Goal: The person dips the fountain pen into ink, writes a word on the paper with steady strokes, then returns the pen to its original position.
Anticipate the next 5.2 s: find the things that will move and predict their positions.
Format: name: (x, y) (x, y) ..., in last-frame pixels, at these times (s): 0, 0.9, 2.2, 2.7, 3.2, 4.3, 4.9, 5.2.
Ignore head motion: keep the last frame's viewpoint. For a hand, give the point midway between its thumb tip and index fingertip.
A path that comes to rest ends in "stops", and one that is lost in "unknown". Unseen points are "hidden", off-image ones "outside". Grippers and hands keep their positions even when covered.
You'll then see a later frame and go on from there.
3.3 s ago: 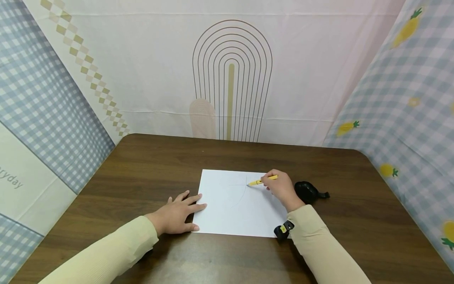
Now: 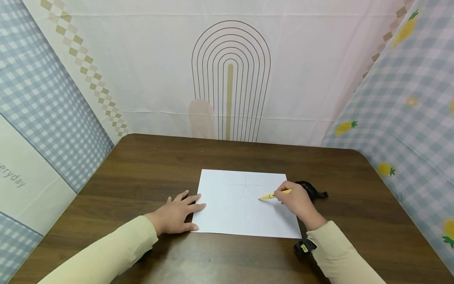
yellow fountain pen: (275, 195) (281, 200) (287, 203) (289, 199) (293, 195) (304, 187) (312, 186) (315, 186)
right hand: (278, 194) (284, 200) (289, 203) (290, 199) (293, 193) (305, 184) (314, 183) (318, 185)

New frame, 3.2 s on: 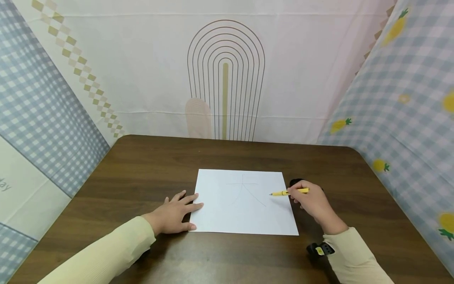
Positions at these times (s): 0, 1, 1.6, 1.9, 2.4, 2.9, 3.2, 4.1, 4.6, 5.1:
yellow fountain pen: (289, 192) (300, 185) (309, 183) (311, 184) (312, 184) (314, 185) (315, 186) (319, 187) (321, 189) (322, 191)
right hand: (290, 191) (301, 181) (311, 181) (314, 182) (315, 184) (318, 187) (319, 187) (322, 190) (324, 192) (325, 194)

